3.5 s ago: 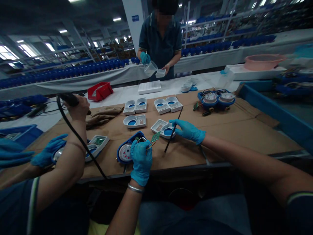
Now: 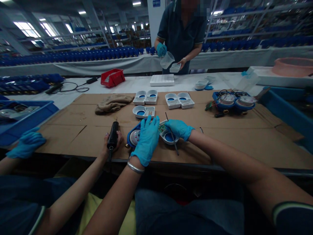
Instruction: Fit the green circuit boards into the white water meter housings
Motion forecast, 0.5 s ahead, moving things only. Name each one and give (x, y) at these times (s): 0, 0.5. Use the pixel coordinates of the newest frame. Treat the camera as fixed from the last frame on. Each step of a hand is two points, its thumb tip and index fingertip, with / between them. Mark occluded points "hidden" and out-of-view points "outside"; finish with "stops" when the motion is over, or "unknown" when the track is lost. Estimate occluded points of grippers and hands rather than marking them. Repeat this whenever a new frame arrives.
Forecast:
black rod tool: (172, 133) (183, 112)
left hand: (157, 130)/(158, 118) (161, 127)/(160, 127)
right hand: (166, 130)/(164, 129) (173, 117)/(167, 117)

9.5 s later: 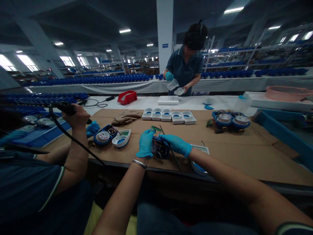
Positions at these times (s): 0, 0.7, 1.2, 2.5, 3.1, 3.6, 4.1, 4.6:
black rod tool: (170, 148) (197, 142) (196, 142) (197, 149) (209, 158) (206, 155) (209, 156) (210, 155)
green circuit board: (157, 130) (172, 134) (174, 136) (174, 139) (182, 142) stops
left hand: (156, 130)/(157, 132) (167, 139)/(167, 137) unknown
right hand: (162, 142)/(157, 139) (181, 133)/(176, 131) (179, 135)/(176, 131) (183, 136)/(181, 133) (188, 144)/(186, 138) stops

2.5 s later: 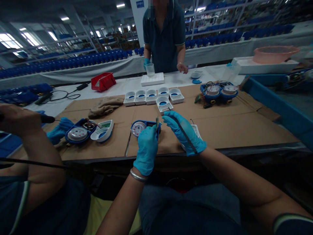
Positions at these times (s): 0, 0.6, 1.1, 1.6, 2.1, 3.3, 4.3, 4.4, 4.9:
black rod tool: (183, 132) (196, 139) (193, 136) (196, 136) (197, 135) (201, 141) (198, 142) stops
green circuit board: (157, 124) (165, 126) (164, 128) (165, 129) (166, 128) (168, 128) stops
left hand: (158, 131)/(160, 128) (157, 134)/(153, 124) (156, 137)/(152, 127) (157, 139)/(153, 127) (157, 139)/(153, 127) (168, 141)/(158, 129) (165, 141)/(167, 137) stops
right hand: (165, 119)/(163, 115) (173, 127)/(169, 121) (172, 128)/(169, 123) (173, 129)/(170, 124) stops

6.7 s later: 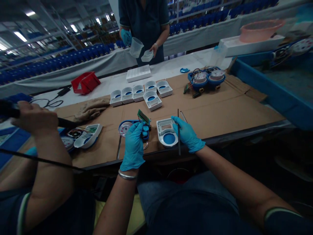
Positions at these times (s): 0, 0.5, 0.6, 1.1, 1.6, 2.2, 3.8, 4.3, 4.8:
black rod tool: (179, 132) (168, 125) (168, 125) (170, 128) (169, 129) (170, 130) (174, 104) (167, 104) (172, 108)
green circuit board: (144, 117) (156, 123) (158, 122) (159, 126) stops
left hand: (144, 123)/(145, 126) (158, 126)/(160, 129) (158, 128)/(159, 128) (155, 131)/(156, 131) (154, 130)/(155, 132) (154, 129)/(155, 132) (154, 130)/(154, 134) (151, 132)/(152, 124) (135, 133)/(135, 117)
right hand: (173, 124)/(172, 117) (160, 126)/(158, 125) (161, 126)/(161, 126) (163, 129)/(164, 129) (162, 130)/(162, 129) (163, 128)/(163, 128) (167, 116)/(166, 119) (164, 115)/(163, 118) (167, 116)/(165, 119)

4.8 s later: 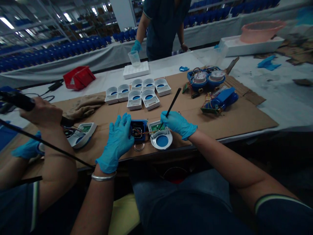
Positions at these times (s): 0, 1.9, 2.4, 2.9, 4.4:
black rod tool: (170, 108) hidden hidden hidden (175, 138)
blue water meter body: (132, 131) hidden (130, 135) (122, 132) (119, 133)

